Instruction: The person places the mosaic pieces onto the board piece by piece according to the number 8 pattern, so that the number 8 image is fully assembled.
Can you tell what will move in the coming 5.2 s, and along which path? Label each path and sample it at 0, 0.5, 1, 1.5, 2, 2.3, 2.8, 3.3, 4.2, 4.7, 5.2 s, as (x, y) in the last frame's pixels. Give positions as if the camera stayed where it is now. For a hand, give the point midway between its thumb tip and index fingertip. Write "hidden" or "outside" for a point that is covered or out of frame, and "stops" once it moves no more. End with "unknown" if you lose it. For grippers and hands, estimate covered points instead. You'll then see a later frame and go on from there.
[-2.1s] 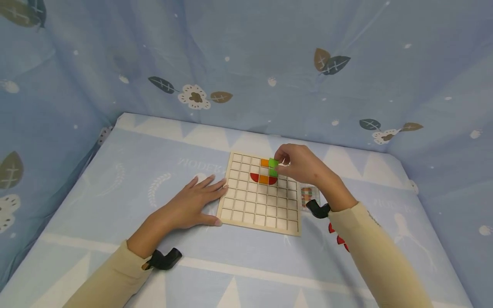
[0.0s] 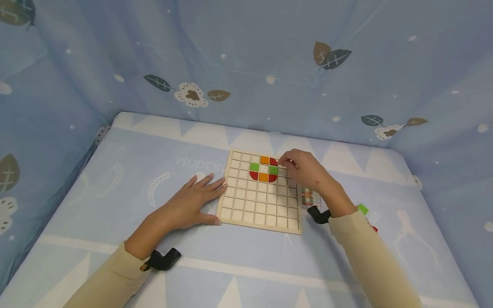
red quarter-circle tile: hidden (334, 211) (334, 208) (332, 207) (330, 205) (312, 184) (267, 156) (254, 158) stops
right hand: (280, 165) (321, 196) (330, 213) (330, 215) (326, 200) (310, 183) (266, 155) (253, 155) (269, 167) (315, 189) (339, 221)

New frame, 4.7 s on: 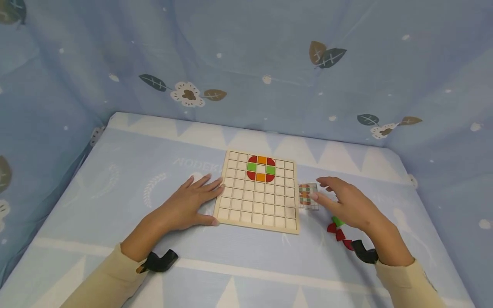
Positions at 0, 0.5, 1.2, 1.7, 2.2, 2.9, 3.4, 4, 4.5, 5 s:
orange square tile: hidden hidden (360, 221) (355, 226) (348, 225) (347, 225) (348, 224) (346, 213) (300, 190) (262, 184)
orange square tile: hidden hidden (353, 212) (346, 215) (340, 214) stops
green square tile: hidden hidden (360, 212) (353, 217) (344, 218) (342, 218) (336, 221) stops
red quarter-circle tile: hidden hidden (369, 220) (365, 228) hidden hidden hidden (353, 235) stops
right hand: (312, 189) (336, 220) (356, 220) (350, 225) (341, 224) (343, 228) (347, 231) (348, 214) (302, 191) (261, 182)

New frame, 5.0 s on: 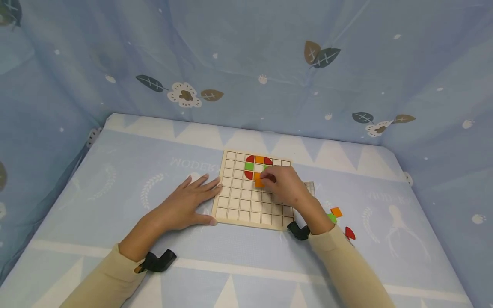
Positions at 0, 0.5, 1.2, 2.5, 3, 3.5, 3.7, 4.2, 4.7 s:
red quarter-circle tile: (336, 233) (336, 233) (336, 233) (335, 234) (336, 229) (334, 235) (327, 228) (284, 189) (267, 187)
right hand: (259, 181) (256, 185) (307, 194) (331, 236) (329, 237) (330, 235) (324, 225) (284, 188) (264, 183)

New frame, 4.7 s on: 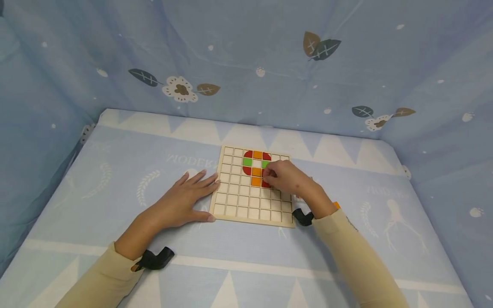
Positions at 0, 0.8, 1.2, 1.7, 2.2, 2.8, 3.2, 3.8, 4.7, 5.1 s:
green square tile: (332, 214) (332, 214) (332, 214) (332, 214) (333, 213) (333, 214) (333, 209) (290, 196) (266, 193) (266, 193)
right hand: (263, 180) (279, 188) (319, 198) (343, 217) (336, 220) (336, 221) (335, 212) (293, 196) (266, 192) (273, 195)

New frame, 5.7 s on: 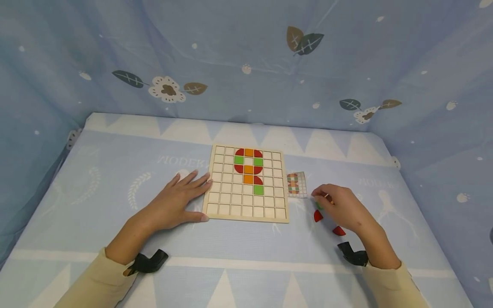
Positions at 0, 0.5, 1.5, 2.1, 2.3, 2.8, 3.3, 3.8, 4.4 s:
red quarter-circle tile: (317, 216) (316, 217) (319, 218) (313, 217) (297, 208) (260, 200) stops
right hand: (312, 199) (315, 217) (317, 222) (314, 214) (299, 208) (262, 196) (258, 200) (256, 201) (292, 199)

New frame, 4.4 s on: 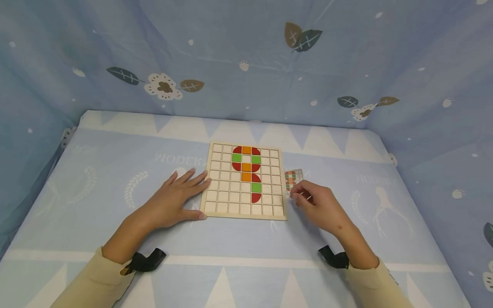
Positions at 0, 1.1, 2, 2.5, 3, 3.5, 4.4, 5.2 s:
orange square tile: hidden (326, 198) (326, 200) (318, 195) (283, 193) (252, 194) (246, 198) (246, 199)
right hand: (290, 197) (326, 198) (329, 204) (322, 197) (287, 193) (255, 193) (249, 195) (290, 193)

